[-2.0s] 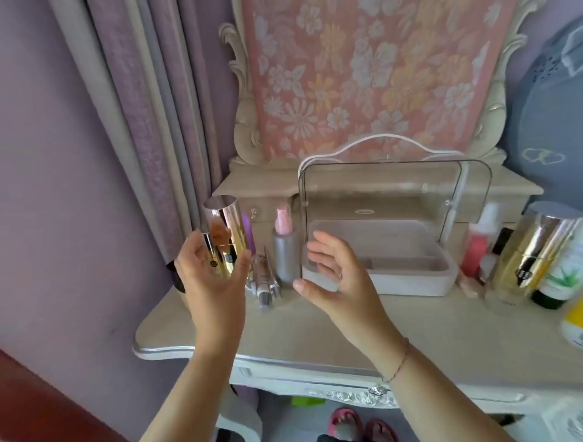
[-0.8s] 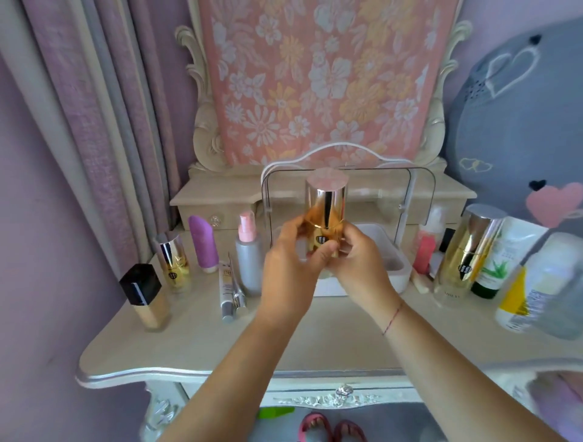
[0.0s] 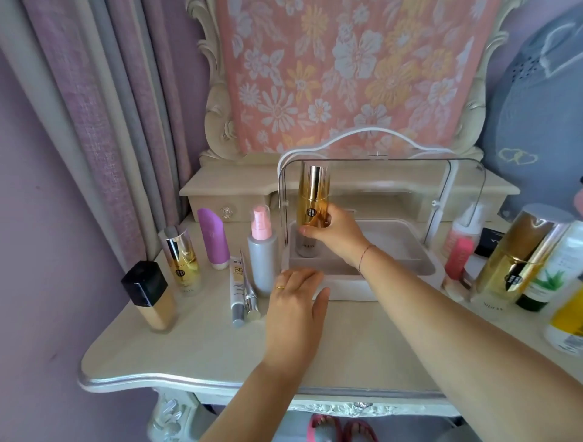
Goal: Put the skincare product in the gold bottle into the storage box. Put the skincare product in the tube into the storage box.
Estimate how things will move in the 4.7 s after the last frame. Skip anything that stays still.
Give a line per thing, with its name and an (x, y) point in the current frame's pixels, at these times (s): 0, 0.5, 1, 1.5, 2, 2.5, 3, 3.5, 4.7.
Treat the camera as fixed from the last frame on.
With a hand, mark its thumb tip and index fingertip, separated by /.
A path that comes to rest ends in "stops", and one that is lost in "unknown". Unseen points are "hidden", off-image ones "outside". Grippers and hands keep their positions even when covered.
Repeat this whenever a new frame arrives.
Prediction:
medium gold bottle: (517, 261) (517, 261) (517, 261) (531, 261) (538, 271) (353, 221) (330, 210) (317, 212) (317, 212)
small gold bottle: (181, 259) (181, 259) (181, 259) (181, 259) (181, 259) (181, 259) (181, 259) (181, 259) (192, 275)
left hand: (322, 289)/(322, 278) (324, 294)/(322, 277) (474, 294)/(459, 263) (513, 276)/(513, 255) (504, 294)/(497, 262) (327, 290)/(330, 272) (325, 288)/(331, 271) (267, 280)/(265, 264) (170, 305)/(159, 307)
right hand: (296, 227)/(306, 210) (308, 232)/(323, 210) (493, 299)/(523, 282) (491, 286)/(513, 262) (478, 298)/(499, 277) (334, 241)/(348, 221) (319, 228)/(331, 212) (334, 235)/(356, 214) (177, 289)/(191, 268)

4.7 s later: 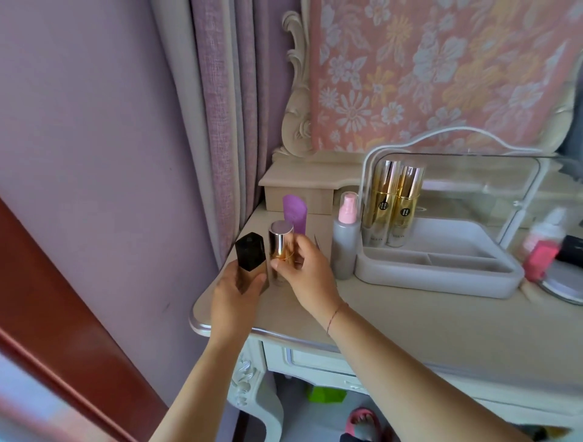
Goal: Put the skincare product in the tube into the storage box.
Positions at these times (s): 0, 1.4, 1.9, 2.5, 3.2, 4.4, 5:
small gold bottle: (282, 250) (401, 223) (405, 229) stops
shiny silver tube: (327, 270) (327, 270) (324, 263) (349, 286) (431, 214) (375, 213) (376, 217)
foundation bottle with black cap: (252, 262) (277, 260) stops
left hand: (263, 274)/(255, 274) (288, 275)/(277, 266) (283, 278)/(262, 258) (280, 283)/(256, 260) (285, 280)/(268, 264) stops
right hand: (271, 260)/(281, 244) (394, 233)/(407, 227) (321, 276)/(336, 284) (367, 303)/(375, 312) (408, 228)/(407, 222) (388, 203)/(384, 197) (393, 194)/(386, 189)

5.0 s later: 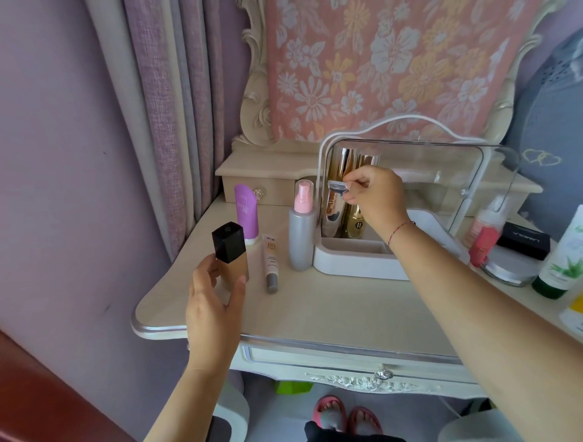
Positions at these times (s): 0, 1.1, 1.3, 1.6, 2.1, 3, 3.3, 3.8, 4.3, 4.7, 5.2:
white BB cream tube: (271, 262) (267, 256) (269, 262) (285, 284) (322, 257) (355, 197) (352, 198) (350, 208) stops
left hand: (239, 277)/(217, 256) (233, 273)/(220, 259) (232, 280)/(213, 262) (241, 293)/(238, 297) (338, 277)/(337, 273) (348, 267)/(354, 257) (348, 268)/(354, 256) (349, 268)/(354, 256) (349, 268)/(353, 256) (350, 269)/(354, 256) (357, 270)/(359, 256)
right hand: (350, 182)/(344, 177) (260, 268)/(278, 272) (274, 274)/(288, 280) (301, 307)/(319, 319) (338, 306)/(348, 303) (364, 181)/(365, 184) (358, 181)/(364, 185) (356, 189)/(356, 184) (361, 177)/(356, 180) (364, 178)/(362, 177) (448, 257)/(452, 247)

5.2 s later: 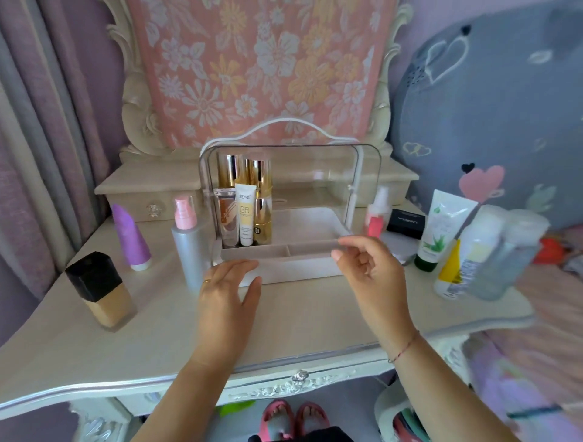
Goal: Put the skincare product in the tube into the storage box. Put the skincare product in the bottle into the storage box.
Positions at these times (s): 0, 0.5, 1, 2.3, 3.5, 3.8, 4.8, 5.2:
white and yellow bottle: (469, 253) (469, 253) (448, 256) (284, 198) (287, 178) stops
frosted bottle with pink cap: (192, 244) (192, 244) (192, 244) (192, 244) (190, 238) (186, 249) (293, 204) (282, 208)
left hand: (256, 280)/(256, 264) (426, 269)/(425, 258) (446, 276)/(442, 264) (279, 263)/(282, 256) (212, 254)/(183, 239) (214, 264)/(196, 265) (278, 273)/(278, 255) (279, 274)/(278, 256)
right hand: (334, 253)/(337, 242) (464, 275)/(486, 265) (428, 279)/(439, 270) (282, 218)/(284, 211) (269, 279)/(271, 265) (253, 289)/(256, 260) (283, 230)/(296, 220) (281, 229)/(290, 214)

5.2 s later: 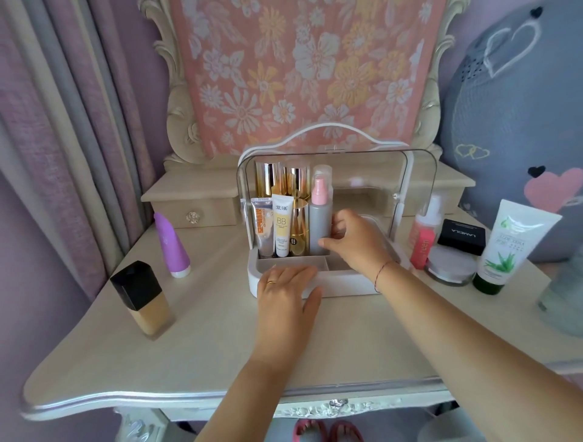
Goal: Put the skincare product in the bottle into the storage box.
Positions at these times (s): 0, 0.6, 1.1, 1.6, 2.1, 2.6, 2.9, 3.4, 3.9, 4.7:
clear pump bottle with white cap: (566, 293) (566, 293) (566, 293) outside outside (446, 266) (367, 218) (362, 207) (361, 202) (367, 209)
left hand: (317, 289)/(315, 269) (321, 295)/(317, 274) (375, 299)/(371, 274) outside/(552, 259) outside (438, 280)/(434, 242) (340, 260)/(342, 233) (330, 290)/(345, 270) (331, 293)/(344, 276) (331, 295)/(342, 272)
right hand: (318, 240)/(328, 224) (453, 246)/(488, 232) outside (575, 294)/outside outside (426, 304)/(450, 266) (346, 238)/(379, 211) (345, 226)/(372, 211) (357, 225)/(354, 204) (421, 258)/(428, 243)

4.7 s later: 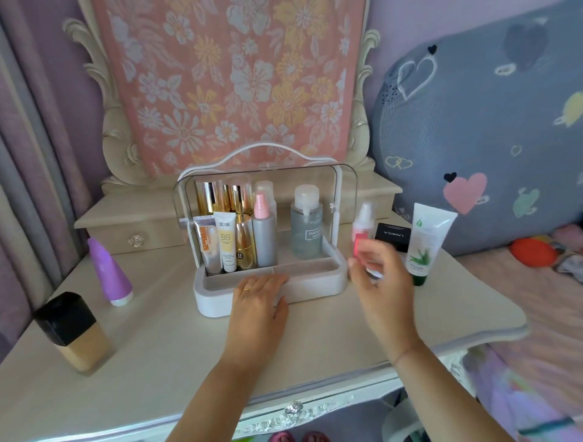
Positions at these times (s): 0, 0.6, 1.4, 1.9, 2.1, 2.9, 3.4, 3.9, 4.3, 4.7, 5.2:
white aloe tube with green cap: (426, 242) (416, 248) (286, 224) stops
small white spray bottle: (363, 225) (363, 225) (363, 225) (363, 225) (363, 225) (363, 225) (363, 225) (363, 225) (365, 223) (386, 228) (232, 254)
left hand: (279, 303)/(287, 280) (278, 304)/(286, 281) (280, 306)/(289, 279) (279, 305)/(289, 279) (279, 304)/(288, 279) (278, 304)/(286, 280) (279, 301)/(286, 278) (278, 302)/(286, 277) (278, 298)/(285, 277) (281, 288)/(276, 266) (219, 285)/(199, 264)
right hand: (352, 259)/(357, 245) (406, 261)/(413, 256) (286, 240)/(295, 236) (290, 247)/(291, 244) (290, 245)/(290, 243) (343, 269)/(345, 264) (378, 268)/(391, 251) (365, 221)/(383, 205) (357, 212)/(368, 212) (387, 204)/(398, 202) (217, 244)/(230, 227)

